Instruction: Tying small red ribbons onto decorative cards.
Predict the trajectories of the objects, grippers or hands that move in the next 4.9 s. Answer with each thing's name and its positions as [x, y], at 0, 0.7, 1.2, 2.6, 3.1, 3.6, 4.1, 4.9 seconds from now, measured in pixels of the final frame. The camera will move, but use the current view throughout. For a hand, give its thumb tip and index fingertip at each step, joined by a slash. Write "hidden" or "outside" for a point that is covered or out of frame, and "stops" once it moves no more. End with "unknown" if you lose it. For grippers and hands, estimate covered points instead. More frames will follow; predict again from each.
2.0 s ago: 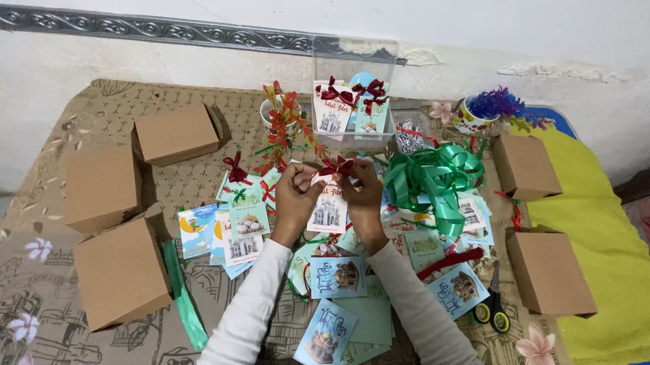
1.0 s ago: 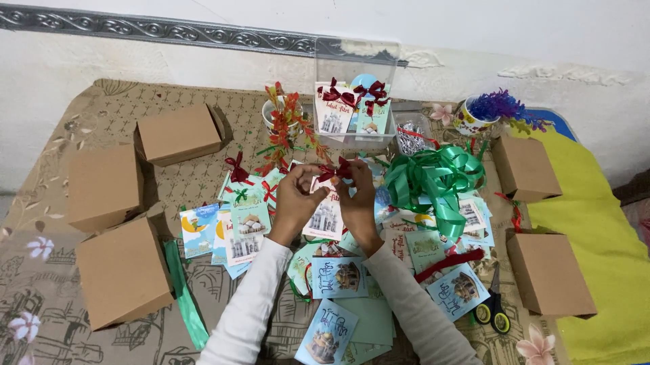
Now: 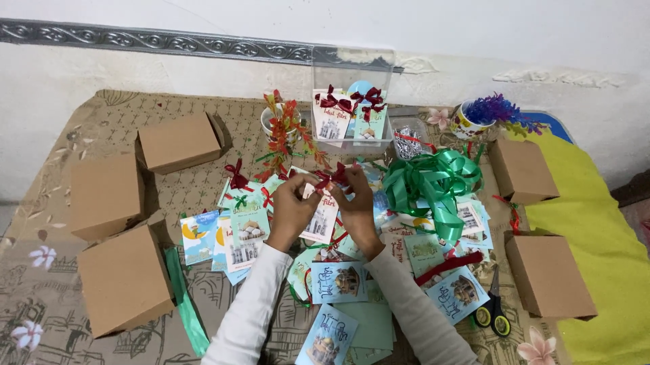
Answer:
white Idul Fitri card with mosque picture: [320, 216] [321, 220] [321, 218] [329, 210] [336, 209] [334, 202] stops
dark red ribbon bow: [331, 178] [333, 177] [332, 178] [343, 170] [348, 170] [346, 172] stops
left hand: [320, 194]/[319, 186] [322, 186]/[330, 187] [329, 188]/[330, 194] [332, 192]/[325, 175] [333, 194]/[331, 183] [334, 191]/[329, 177] [335, 188]/[325, 172] [329, 193]/[322, 171]
right hand: [330, 180]/[330, 177] [329, 180]/[330, 178] [329, 183]/[331, 179] [343, 179]/[345, 172] [348, 178]/[348, 178] [343, 179]/[347, 179] [341, 180]/[351, 171] [340, 179]/[340, 175]

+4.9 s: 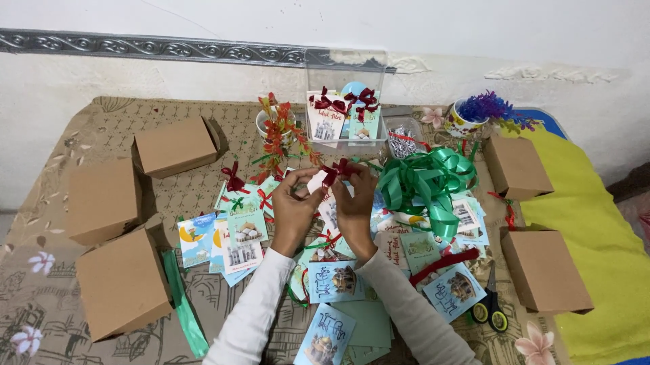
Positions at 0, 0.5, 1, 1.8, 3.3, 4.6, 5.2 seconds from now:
white Idul Fitri card with mosque picture: [326, 202] [326, 201] [327, 202] [328, 206] [336, 213] [331, 210] [326, 205]
dark red ribbon bow: [336, 171] [335, 173] [335, 174] [326, 182] [334, 183] [328, 184] [319, 179]
right hand: [334, 179]/[334, 175] [331, 181]/[338, 171] [333, 180]/[335, 177] [336, 172]/[331, 175] [337, 178]/[341, 162] [334, 180]/[336, 173] [327, 183]/[326, 182]

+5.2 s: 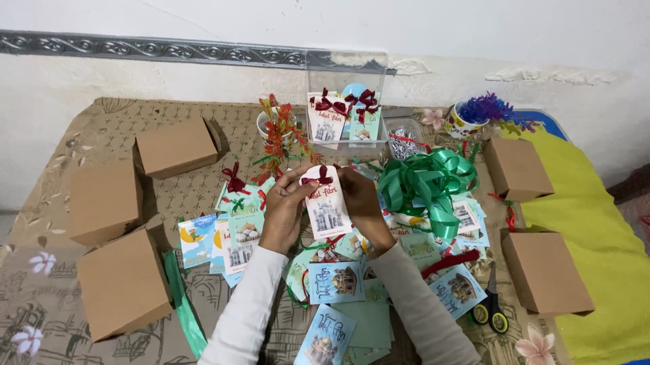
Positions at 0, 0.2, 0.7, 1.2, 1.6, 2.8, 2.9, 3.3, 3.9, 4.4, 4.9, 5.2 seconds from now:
left hand: [318, 185]/[309, 166] [319, 184]/[310, 167] [326, 185]/[313, 162] [315, 180]/[301, 162] [316, 186]/[306, 171] [322, 187]/[309, 172] [323, 186]/[310, 172] [319, 187]/[304, 174] [311, 186]/[300, 180] [322, 187]/[306, 173] [312, 184]/[297, 176] [316, 185]/[297, 173]
right hand: [327, 183]/[326, 182] [324, 179]/[323, 184] [328, 183]/[318, 183] [321, 184]/[322, 183] [325, 182]/[321, 185] [351, 180]/[336, 179] [353, 179]/[337, 178] [344, 182]/[326, 183] [336, 185]/[328, 185] [329, 190]/[324, 189] [335, 181]/[328, 186] [335, 191]/[324, 191]

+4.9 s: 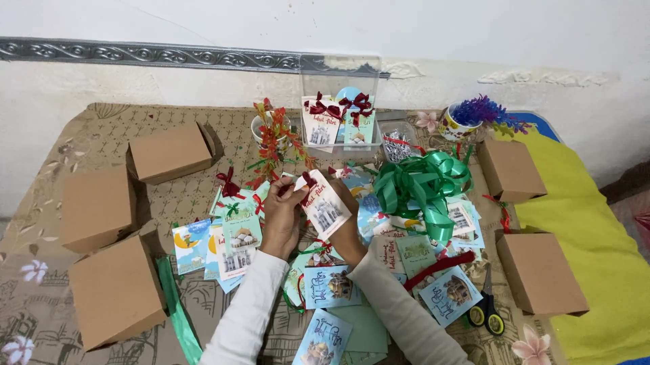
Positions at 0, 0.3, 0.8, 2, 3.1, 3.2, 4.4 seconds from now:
dark red ribbon bow: [309, 182] [311, 183] [313, 184] [316, 186] [328, 182] [329, 182] [313, 178]
left hand: [307, 187]/[292, 179] [310, 189]/[292, 176] [308, 186]/[290, 166] [311, 186]/[293, 166] [324, 197]/[311, 174] [324, 195]/[311, 174] [307, 185]/[298, 175]
right hand: [330, 184]/[323, 189] [331, 194]/[319, 194] [340, 167]/[336, 175] [322, 182]/[323, 173] [335, 179]/[339, 167] [335, 179]/[340, 167] [331, 191]/[335, 193]

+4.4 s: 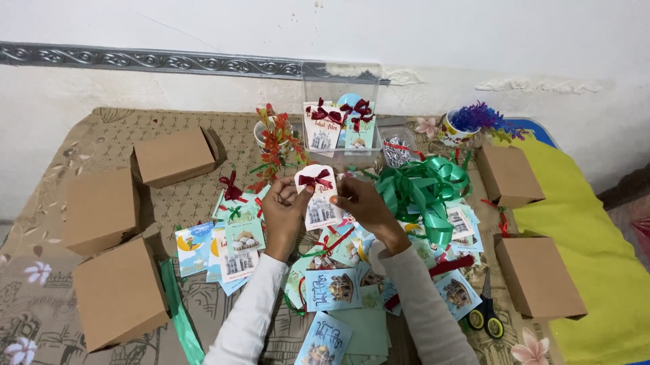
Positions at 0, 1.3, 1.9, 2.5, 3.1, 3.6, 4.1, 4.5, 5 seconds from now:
white Idul Fitri card with mosque picture: [319, 199] [325, 121] [319, 137] stops
dark red ribbon bow: [316, 180] [329, 107] [318, 125] stops
small silver twist tie: hidden hidden hidden hidden hidden [407, 138] [405, 146] [402, 136] [317, 192]
left hand: [309, 188]/[300, 178] [321, 211]/[318, 196] [321, 211]/[318, 197] [320, 212]/[319, 199] [319, 211]/[319, 201] [321, 211]/[320, 199] [319, 213]/[319, 201] [319, 211]/[320, 201] [312, 200]/[310, 189]
right hand: [333, 195]/[336, 196] [348, 125]/[345, 125] [343, 134]/[342, 133] [397, 143]/[401, 148] [404, 146]/[403, 145] [407, 139]/[406, 137] [406, 155]/[407, 150] [402, 139]/[395, 137] [326, 196]/[323, 194]

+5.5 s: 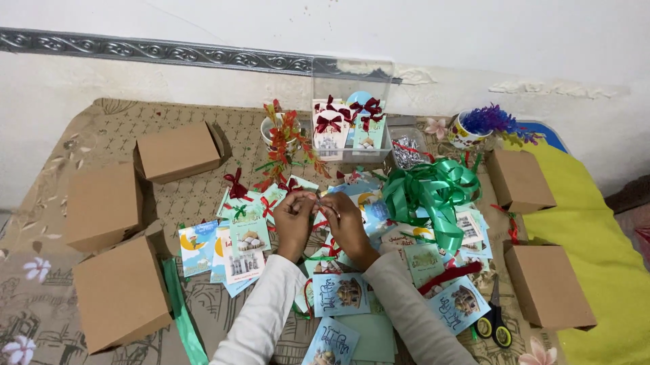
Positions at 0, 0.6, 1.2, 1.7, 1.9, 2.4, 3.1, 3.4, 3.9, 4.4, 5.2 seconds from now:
small silver twist tie: [317, 201] [336, 189] [333, 188] hidden hidden hidden hidden hidden hidden hidden hidden
mint green greeting card: [304, 186] [304, 186] [304, 186] [304, 186] [304, 192] [330, 174] [328, 201] [327, 205] [322, 217] [337, 224] [340, 226]
left hand: [312, 195]/[313, 194] [293, 190]/[293, 184] [293, 208]/[297, 200] [295, 210]/[298, 196] [295, 211]/[298, 197] [298, 200]/[302, 189] [323, 203]/[320, 196] [327, 203]/[325, 195] [317, 200]/[316, 198] [326, 209]/[330, 195] [327, 212]/[331, 205]
right hand: [325, 205]/[322, 201] [341, 196]/[338, 190] [333, 196]/[330, 195] [307, 195]/[318, 185] [313, 187]/[322, 187] [356, 167]/[358, 169] [331, 182]/[336, 184] [331, 184]/[330, 187] [329, 190]/[328, 194] [331, 182]/[329, 182] [247, 232]/[256, 213]

